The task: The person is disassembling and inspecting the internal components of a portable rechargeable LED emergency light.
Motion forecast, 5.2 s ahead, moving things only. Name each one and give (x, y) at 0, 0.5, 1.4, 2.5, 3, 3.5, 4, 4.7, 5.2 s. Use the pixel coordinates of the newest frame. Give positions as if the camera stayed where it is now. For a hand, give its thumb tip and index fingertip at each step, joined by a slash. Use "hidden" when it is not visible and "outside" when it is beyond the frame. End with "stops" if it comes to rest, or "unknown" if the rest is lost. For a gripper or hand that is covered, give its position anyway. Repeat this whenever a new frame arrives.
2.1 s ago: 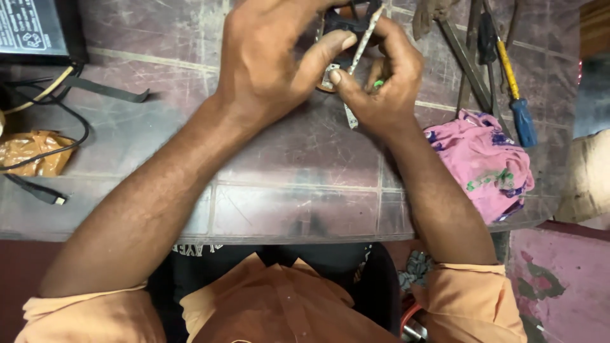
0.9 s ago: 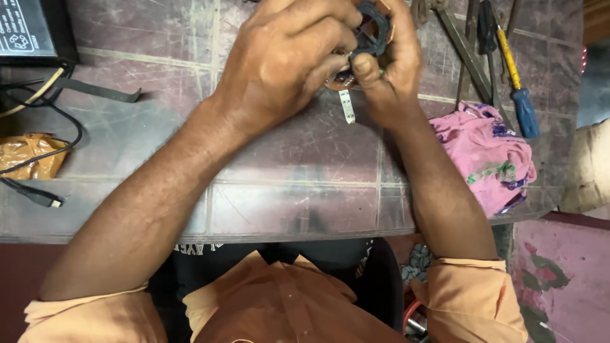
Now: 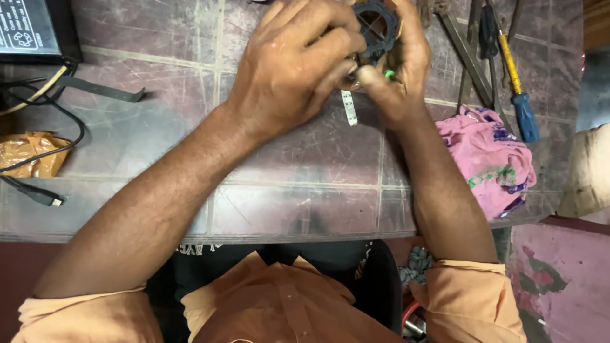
black plastic frame with LED strips: (369, 38) (363, 42) (360, 41) (344, 34) (347, 29) (349, 28) (356, 39) (355, 33) (356, 34)
small green-handled screwdriver: (390, 73) (403, 55) hidden hidden (382, 51) (394, 48) (389, 55) (383, 60) (383, 60)
left hand: (349, 61)/(348, 47) (345, 58)/(339, 22) (343, 72)/(338, 51) (329, 55)/(320, 49) (327, 51)/(321, 21) (322, 39)/(318, 9) (336, 40)/(336, 7) (342, 49)/(333, 42) (336, 42)/(335, 48)
right hand: (365, 70)/(375, 3) (388, 26)/(380, 10) (357, 42)/outside (339, 45)/(345, 12) (350, 41)/(357, 8) (364, 51)/outside (341, 52)/(359, 7) (348, 49)/outside (350, 48)/outside

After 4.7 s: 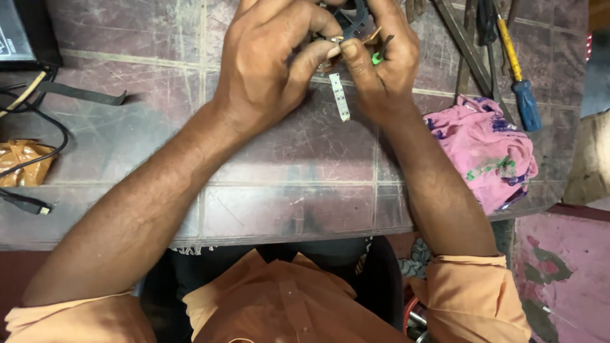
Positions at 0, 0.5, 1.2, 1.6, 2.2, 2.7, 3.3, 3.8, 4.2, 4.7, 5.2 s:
black plastic frame with LED strips: (350, 29) (350, 29) (354, 23) (351, 27) (340, 26) (339, 25) (337, 23) (331, 23) (333, 20) (322, 20) (335, 22)
small green-handled screwdriver: (379, 55) (379, 55) (379, 47) (383, 50) (377, 55) (365, 58) (366, 56) (363, 53) (363, 53) (357, 45) (372, 50)
left hand: (335, 45)/(326, 38) (329, 38)/(328, 45) (334, 37)/(332, 35) (335, 69)/(326, 47) (319, 52)/(318, 29) (318, 49)/(310, 36) (313, 41)/(311, 38) (316, 41)/(315, 25) (316, 45)/(308, 31) (311, 26)/(299, 17) (324, 45)/(312, 6)
right hand: (343, 45)/outside (344, 44)/outside (351, 32)/outside (355, 45)/outside (346, 43)/(350, 10) (330, 47)/(339, 11) (334, 45)/(333, 10) (334, 37)/outside (331, 43)/(332, 1) (326, 21)/outside (340, 34)/(347, 8)

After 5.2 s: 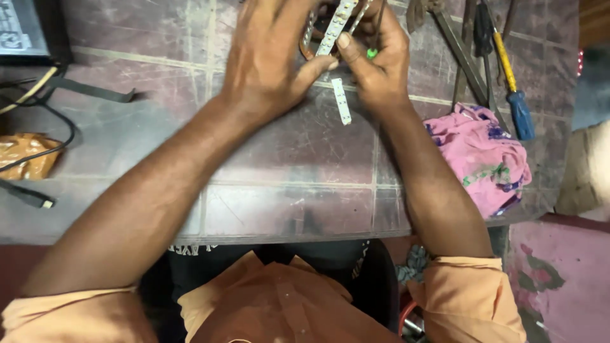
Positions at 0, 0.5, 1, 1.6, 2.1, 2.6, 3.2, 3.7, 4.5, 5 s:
black plastic frame with LED strips: (335, 24) (359, 32) (369, 41) (367, 40) (361, 43) (353, 48) (366, 47) (366, 49) (343, 21) (347, 27)
small green-handled screwdriver: (372, 51) (381, 55) (389, 54) (399, 53) (388, 59) (382, 60) (416, 53) (416, 55) (388, 64) (380, 63)
left hand: (325, 46)/(313, 8) (334, 50)/(333, 6) (340, 59)/(339, 30) (347, 66)/(341, 29) (355, 68)/(345, 26) (357, 72)/(347, 26) (350, 75)/(343, 29) (351, 74)/(351, 33) (334, 37)/(329, 22) (338, 47)/(332, 38)
right hand: (340, 36)/(347, 10) (356, 56)/(354, 32) (355, 37)/(371, 21) (362, 49)/(357, 35) (353, 62)/(346, 38) (360, 67)/(346, 48) (374, 40)/(384, 37) (372, 36)/(383, 32) (354, 53)/outside (345, 45)/(362, 2)

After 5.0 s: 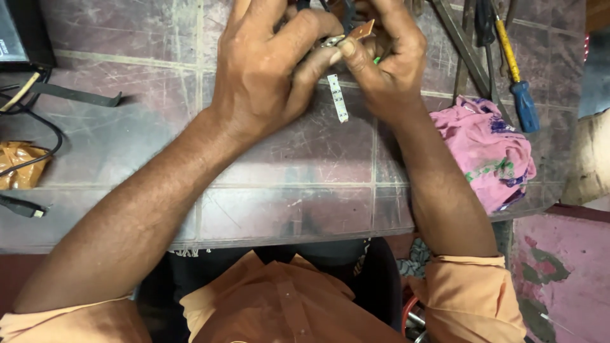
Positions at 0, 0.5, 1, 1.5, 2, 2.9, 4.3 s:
white LED strip with orange back: hidden hidden hidden (344, 26) (332, 26) (334, 36) (311, 109)
left hand: (333, 45)/(326, 35) (330, 45)/(323, 49) (331, 38)/(324, 46) (333, 56)/(324, 20) (326, 55)/(327, 20) (323, 56)/(315, 36) (315, 57)/(306, 50)
right hand: (341, 41)/outside (332, 43)/(343, 4) (334, 37)/(342, 3) (365, 19)/outside (348, 30)/(368, 2) (331, 51)/(347, 6) (328, 46)/(336, 10)

